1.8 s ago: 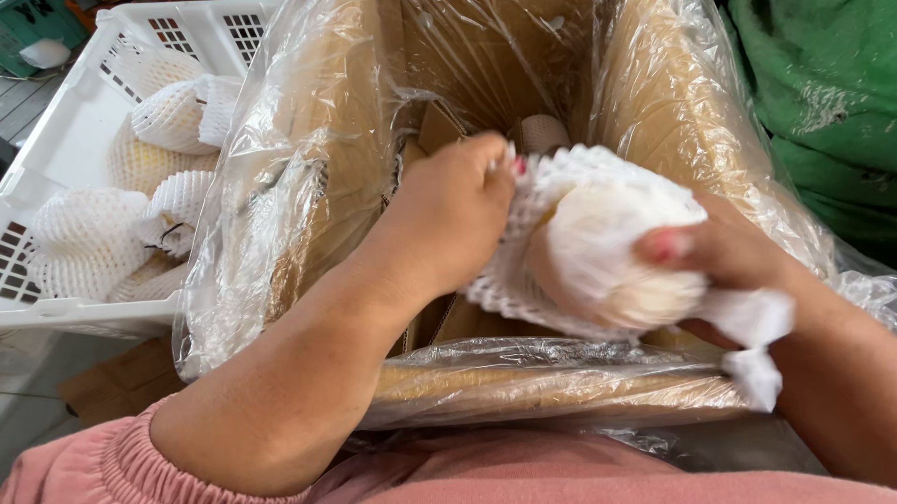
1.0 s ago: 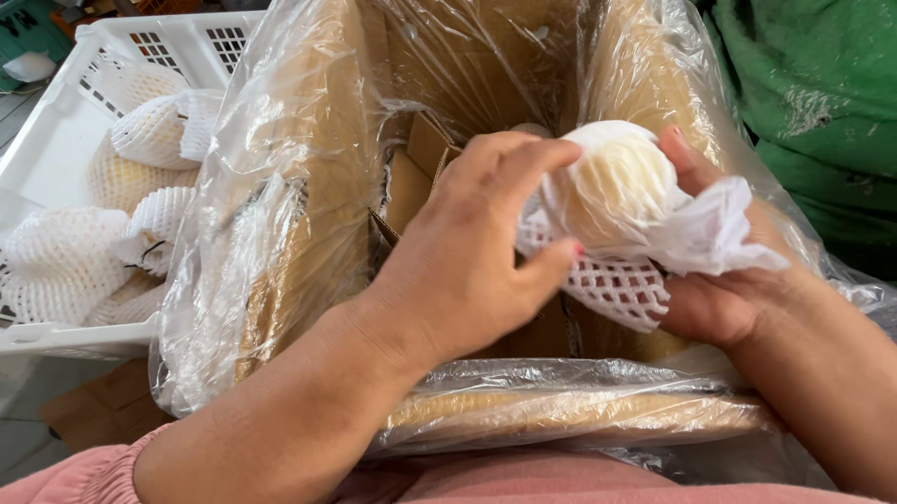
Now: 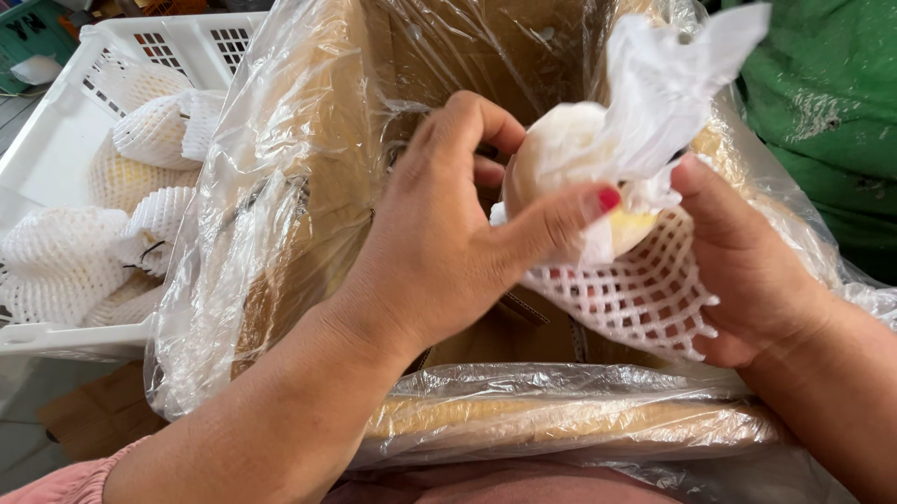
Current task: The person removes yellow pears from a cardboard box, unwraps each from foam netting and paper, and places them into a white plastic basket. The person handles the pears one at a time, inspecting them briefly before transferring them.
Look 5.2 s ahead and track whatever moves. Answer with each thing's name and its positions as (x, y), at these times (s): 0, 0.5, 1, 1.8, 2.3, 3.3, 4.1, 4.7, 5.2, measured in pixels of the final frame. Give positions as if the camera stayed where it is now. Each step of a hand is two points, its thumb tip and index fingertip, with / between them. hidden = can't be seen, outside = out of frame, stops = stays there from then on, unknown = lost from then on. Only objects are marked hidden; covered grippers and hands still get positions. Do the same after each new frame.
yellow pear: (582, 186) (577, 216) (591, 198) (591, 221) (676, 139) (653, 149) (712, 126) (732, 113) (701, 125)
white foam net sleeve: (634, 287) (623, 310) (618, 302) (656, 322) (659, 272) (671, 272) (669, 256) (681, 245) (680, 267)
white wrapping paper: (624, 140) (571, 171) (554, 182) (526, 185) (584, 170) (611, 201) (547, 130) (559, 132) (579, 157)
left hand: (598, 213)/(517, 152) (526, 150)/(546, 149) (492, 188)/(482, 35) (484, 115)/(484, 106) (471, 177)/(499, 148) (617, 253)/(568, 244) (481, 149)/(480, 144) (494, 137)/(498, 127) (603, 233)/(615, 234)
right hand: (689, 164)/(569, 175) (662, 163)/(566, 197) (680, 168)/(574, 194) (683, 136)/(563, 199) (744, 107)/(614, 148) (729, 107)/(613, 151) (762, 111)/(642, 124) (767, 110)/(650, 114) (736, 117)/(640, 126)

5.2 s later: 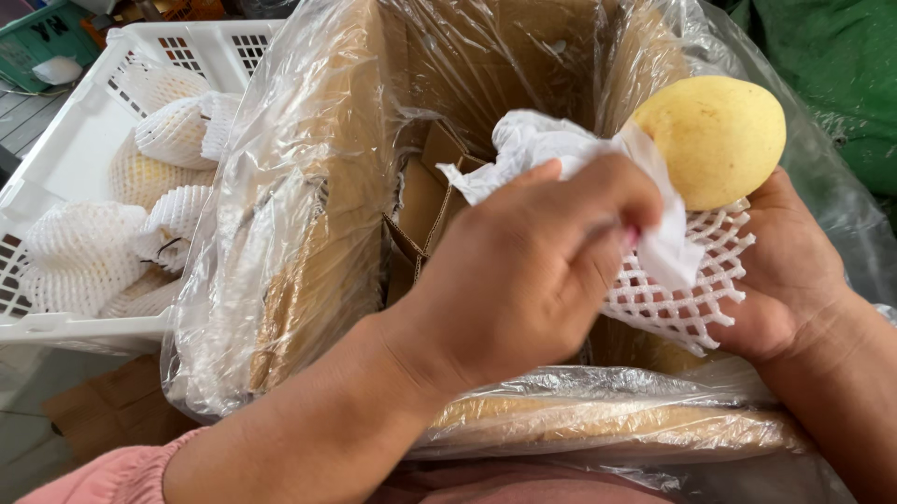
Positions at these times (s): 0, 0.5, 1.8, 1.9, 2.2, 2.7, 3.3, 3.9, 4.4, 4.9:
yellow pear: (706, 141) (694, 151) (495, 138) (498, 139) (502, 144) (490, 149) (440, 120) (528, 121) (602, 224) (613, 212)
white foam net sleeve: (684, 277) (707, 266) (734, 195) (736, 195) (755, 200) (753, 239) (728, 244) (686, 267) (627, 324) (624, 341)
white wrapping paper: (589, 168) (560, 158) (601, 228) (601, 229) (632, 186) (683, 135) (658, 140) (648, 179) (450, 183) (468, 160)
left hand: (611, 240)/(622, 241) (637, 325)/(675, 307) (410, 50)/(480, 95) (414, 54)/(473, 96) (448, 85)/(464, 100) (458, 68)/(463, 74) (362, 75)/(506, 89) (562, 175)/(488, 67) (655, 313)/(617, 144) (669, 300)/(574, 120)
right hand: (741, 135)/(648, 140) (755, 125)/(652, 136) (675, 196)/(633, 184) (680, 191)/(641, 181) (724, 144)/(647, 158) (808, 121)/(724, 109) (785, 114)/(688, 99) (731, 139)/(640, 144) (688, 174)/(579, 202) (701, 174)/(592, 198)

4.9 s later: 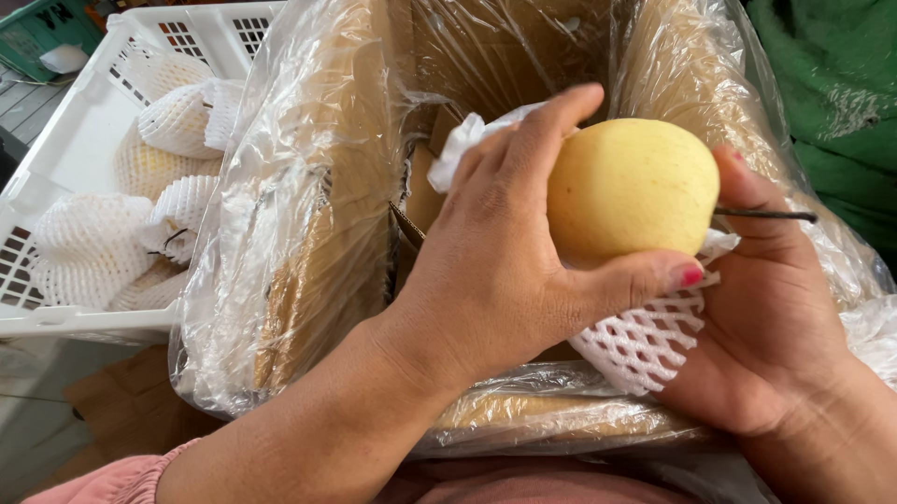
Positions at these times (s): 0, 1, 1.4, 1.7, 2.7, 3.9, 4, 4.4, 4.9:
yellow pear: (631, 193) (659, 206) (653, 210) (662, 206) (645, 213) (633, 165) (621, 153) (633, 201) (733, 178)
white foam net sleeve: (638, 329) (648, 342) (648, 346) (652, 347) (651, 336) (645, 287) (651, 285) (620, 298) (638, 297)
white wrapping paper: (476, 140) (524, 126) (518, 139) (524, 125) (582, 287) (642, 162) (653, 164) (544, 160) (525, 95)
left hand: (689, 287)/(591, 94) (689, 328)/(695, 163) (695, 313)/(674, 161) (695, 318)/(641, 133) (642, 307)/(637, 131) (635, 262)/(601, 73) (635, 248)/(584, 59) (593, 184)/(576, 76) (448, 84)/(511, 138)
right hand: (725, 152)/(606, 180) (747, 155)/(616, 157) (743, 158)/(618, 160) (745, 162)/(619, 166) (697, 170)/(591, 186) outside/(597, 128) outside/(596, 152) (709, 171)/(591, 196) outside/(648, 135)

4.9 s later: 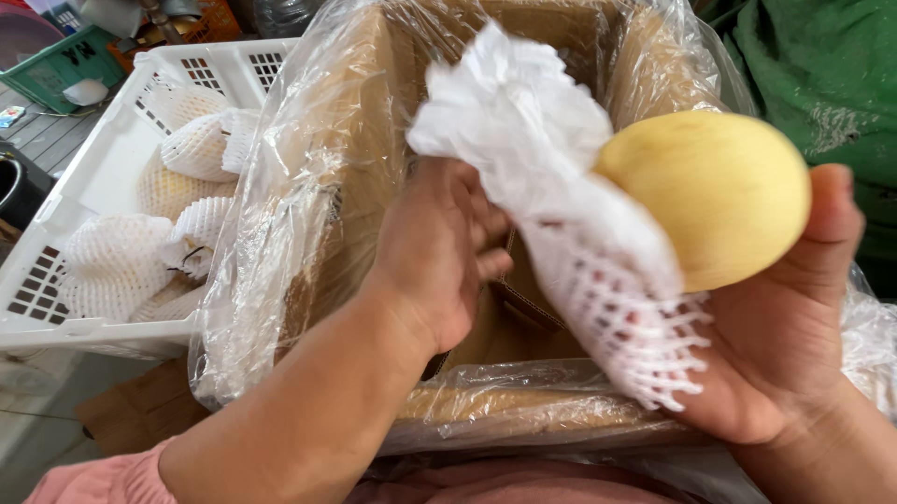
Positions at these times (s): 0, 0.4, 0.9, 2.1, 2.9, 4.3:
yellow pear: (705, 199) (602, 244) (612, 234) (743, 76) (394, 156) hidden
white foam net sleeve: (624, 308) (608, 328) (602, 319) (741, 71) (394, 165) hidden
white wrapping paper: (519, 126) (634, 170) (652, 193) hidden hidden hidden
left hand: (450, 116)/(509, 163) (612, 247)/(599, 138) (572, 208)/(516, 84) (749, 260)/(708, 195) (296, 96)/(413, 116) unknown
right hand: (834, 167)/(631, 161) (730, 210)/(566, 201) (678, 210)/(600, 187) (736, 72)/outside (444, 285)/(455, 58) (457, 320)/(420, 299)

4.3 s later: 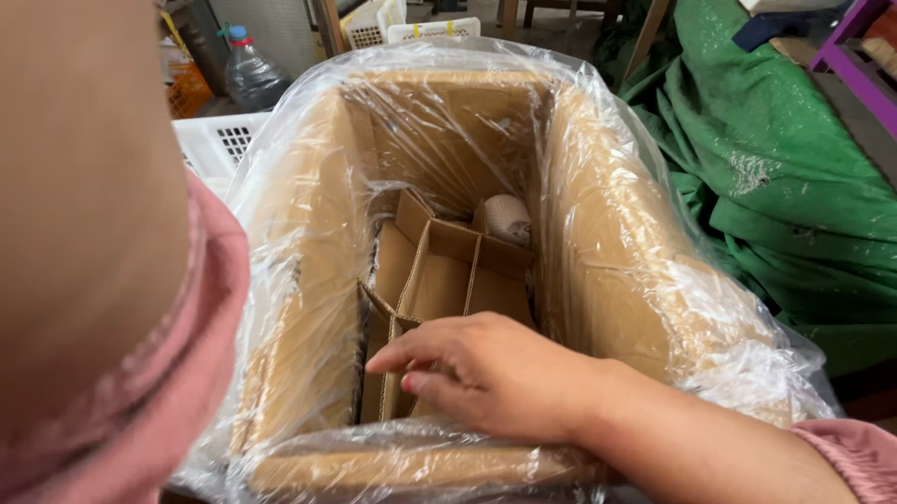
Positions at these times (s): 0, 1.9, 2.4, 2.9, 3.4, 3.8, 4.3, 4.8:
yellow pear: (505, 220) (514, 242) (516, 171) (478, 215) (485, 235) (512, 231) (545, 197) (558, 189)
white foam net sleeve: (503, 218) (520, 243) (519, 171) (478, 213) (484, 231) (502, 221) (471, 227) (516, 261)
white wrapping paper: hidden hidden hidden hidden (480, 231) (504, 232) (538, 196) (547, 192)
right hand: (412, 393)/(377, 372) (503, 428)/(485, 425) (480, 365)/(468, 349) (544, 211)/(536, 205) (521, 229)/(530, 211) (503, 222)/(498, 197) (601, 159)/(504, 180) (613, 136)/(505, 179)

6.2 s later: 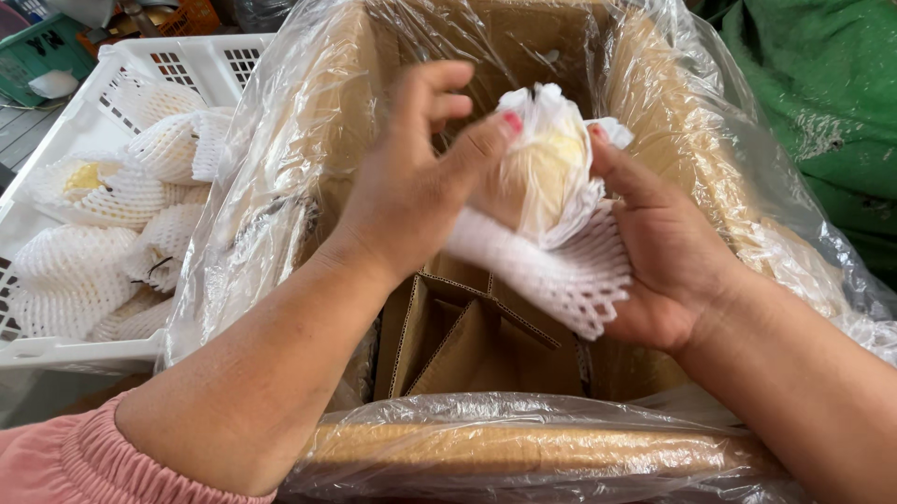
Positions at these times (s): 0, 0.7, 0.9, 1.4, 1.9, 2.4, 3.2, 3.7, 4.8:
yellow pear: (535, 168) (536, 180) (552, 180) (537, 193) (561, 180) (544, 186) (551, 178) (635, 128) (527, 172)
white foam net sleeve: (554, 266) (551, 267) (550, 264) (556, 276) (559, 272) (562, 293) (570, 289) (557, 260) (571, 287)
white wrapping paper: (540, 161) (541, 191) (545, 184) (543, 203) (519, 162) (534, 215) (469, 194) (523, 182) (561, 237)
left hand: (514, 127)/(469, 83) (501, 161)/(487, 170) (478, 135)/(467, 146) (504, 168)/(499, 126) (427, 145)/(430, 128) (473, 125)/(482, 84) (402, 93)/(412, 130) (450, 151)/(432, 126) (569, 227)/(512, 86)
right hand: (591, 124)/(513, 178) (584, 151)/(519, 170) (600, 156)/(522, 172) (554, 178)/(515, 189) (610, 138)/(533, 160) (597, 147)/(517, 174) (612, 152)/(524, 177) (694, 129)/(569, 128) (570, 156)/(514, 174)

